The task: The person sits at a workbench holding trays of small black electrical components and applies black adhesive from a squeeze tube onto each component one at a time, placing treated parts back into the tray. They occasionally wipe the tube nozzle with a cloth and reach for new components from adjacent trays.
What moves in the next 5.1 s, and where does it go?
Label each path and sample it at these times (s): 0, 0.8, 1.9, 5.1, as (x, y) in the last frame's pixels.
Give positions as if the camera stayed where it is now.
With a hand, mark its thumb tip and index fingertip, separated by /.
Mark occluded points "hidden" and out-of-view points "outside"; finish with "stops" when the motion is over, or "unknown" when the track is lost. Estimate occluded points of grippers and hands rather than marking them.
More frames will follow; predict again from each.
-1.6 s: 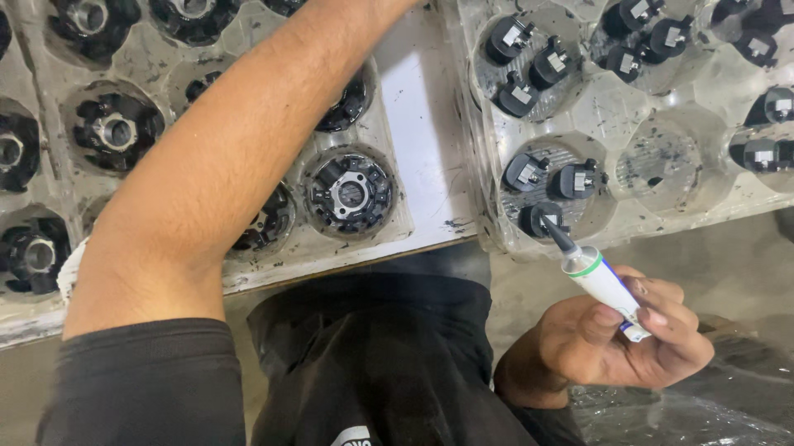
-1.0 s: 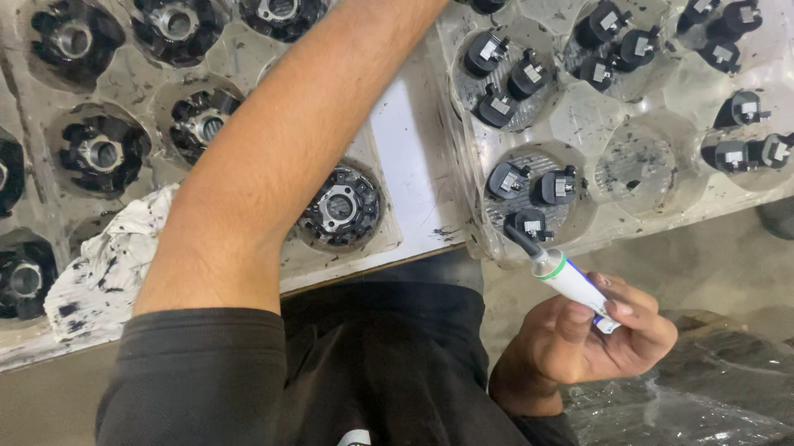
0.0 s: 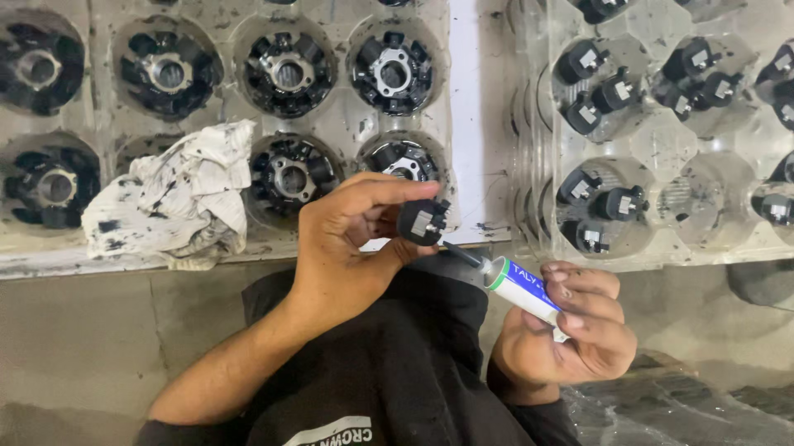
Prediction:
white and blue adhesive tube: (514, 284) (512, 284) (517, 278) (588, 291)
small black coil component: (422, 222) (435, 226) (453, 241) hidden
left hand: (425, 239)/(430, 187) (433, 253)/(439, 191) (446, 264)/(460, 217) unknown
right hand: (532, 309)/(575, 318) (521, 298)/(561, 322) (534, 293)/(568, 316) (597, 311)/(632, 329)

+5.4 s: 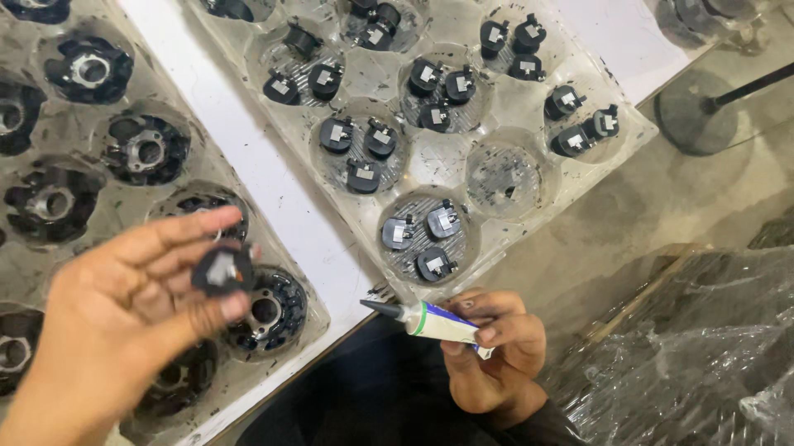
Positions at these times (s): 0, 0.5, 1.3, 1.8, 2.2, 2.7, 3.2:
white and blue adhesive tube: (437, 322) (370, 357) (375, 359) (378, 360) (370, 354) (381, 353) (371, 357)
small black coil component: (225, 270) (267, 355) (282, 356) (278, 352) (288, 351) (318, 351) (306, 356)
left hand: (232, 305)/(226, 232) (279, 373)/(244, 332) (294, 377)/(262, 332) (294, 373)/(260, 327) (304, 374)/(278, 322) (316, 381)/(316, 328) (288, 384)/(316, 332)
right hand: (450, 336)/(486, 333) (390, 366)/(426, 353) (382, 359)/(429, 371) (384, 360)/(430, 373) (377, 365)/(424, 367) (392, 353)/(432, 369) (378, 360)/(423, 371)

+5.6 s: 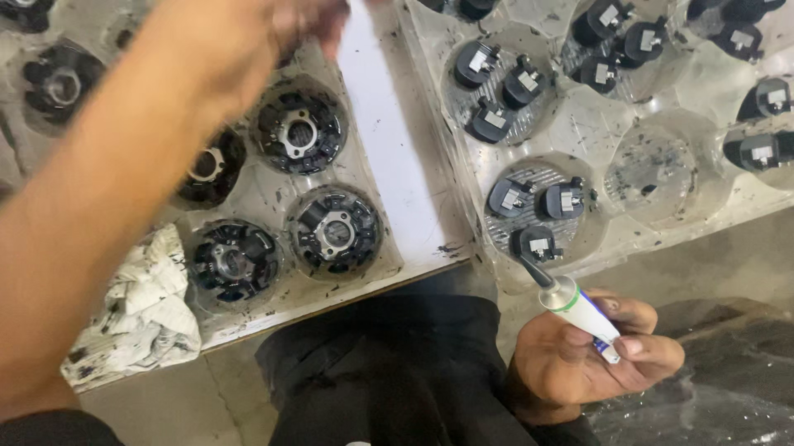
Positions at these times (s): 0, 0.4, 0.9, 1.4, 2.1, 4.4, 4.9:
white and blue adhesive tube: (572, 307) (498, 353) (478, 321) (472, 315) (469, 316) (614, 298) (625, 295)
small black coil component: hidden (335, 353) (375, 274) (380, 275) (380, 270) hidden hidden
left hand: (364, 67)/(359, 8) (370, 363)/(326, 290) (382, 292)/(368, 243) (386, 300)/(371, 242) (391, 299)/(378, 241) unknown
right hand: (582, 322)/(630, 340) (523, 376)/(566, 371) (491, 340)/(537, 352) (488, 322)/(531, 348) (492, 324)/(532, 346) (622, 315)/(665, 338) (631, 309)/(669, 334)

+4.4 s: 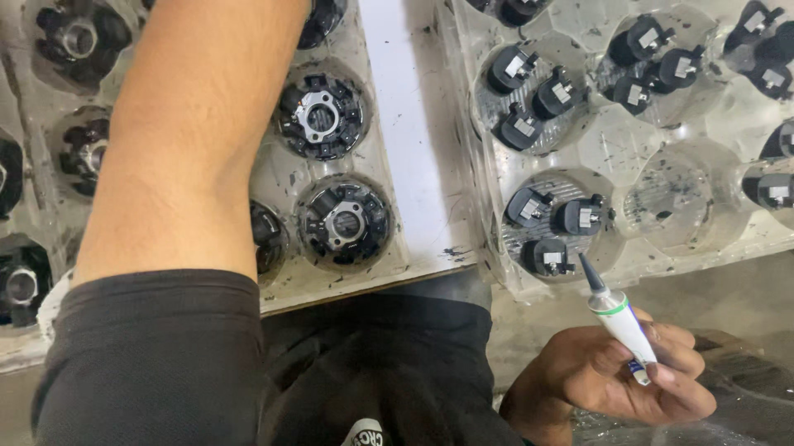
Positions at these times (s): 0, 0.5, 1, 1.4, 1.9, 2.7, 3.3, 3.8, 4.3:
white and blue adhesive tube: (619, 321) (629, 319) (597, 319) (522, 315) (500, 340) (490, 330) (492, 327) (493, 327) (480, 321)
small black coil component: hidden hidden hidden (353, 285) (402, 277) (398, 275) (406, 280) (417, 287) (408, 281)
right hand: (626, 339)/(666, 366) (636, 334)/(669, 362) (603, 336)/(648, 355) (530, 338)/(579, 347) (512, 365)/(560, 378) (493, 327)/(537, 370) (505, 335)/(553, 369) (504, 329)/(545, 369) (489, 328)/(533, 361)

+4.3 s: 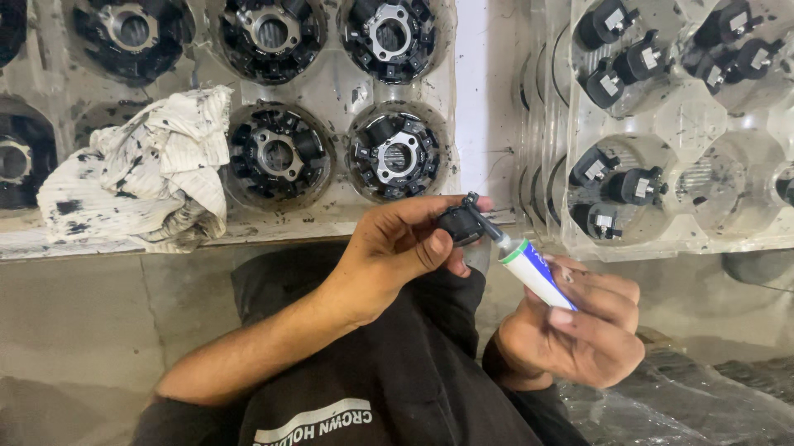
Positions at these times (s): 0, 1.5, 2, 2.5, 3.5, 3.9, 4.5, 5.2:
white and blue adhesive tube: (528, 270) (570, 253) (574, 266) (609, 291) (496, 274) (498, 275) (500, 276) (523, 274)
small black coil component: hidden hidden hidden outside (410, 219) (414, 223) (415, 216) (434, 232)
right hand: (539, 277)/(576, 311) (568, 264)/(602, 295) (578, 284)/(609, 309) (604, 304)/(642, 328) (504, 282)/(550, 313) (514, 276)/(552, 311) (514, 273)/(551, 312) (531, 270)/(572, 312)

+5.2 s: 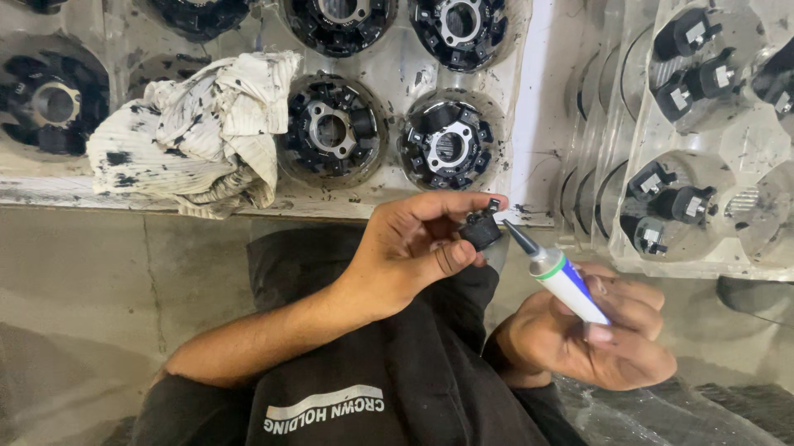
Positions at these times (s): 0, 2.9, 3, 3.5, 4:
white and blue adhesive tube: (563, 281) (658, 280) (659, 286) (564, 291) (541, 300)
small black coil component: hidden outside outside (456, 195) (465, 230)
left hand: (470, 248)/(491, 203) outside (765, 19)/outside (490, 220)/(482, 158) (454, 249)/(479, 197)
right hand: (574, 278)/(610, 324) (664, 290)/(677, 321) (673, 292)/(682, 323) (568, 299)/(611, 331) (546, 305)/(590, 344)

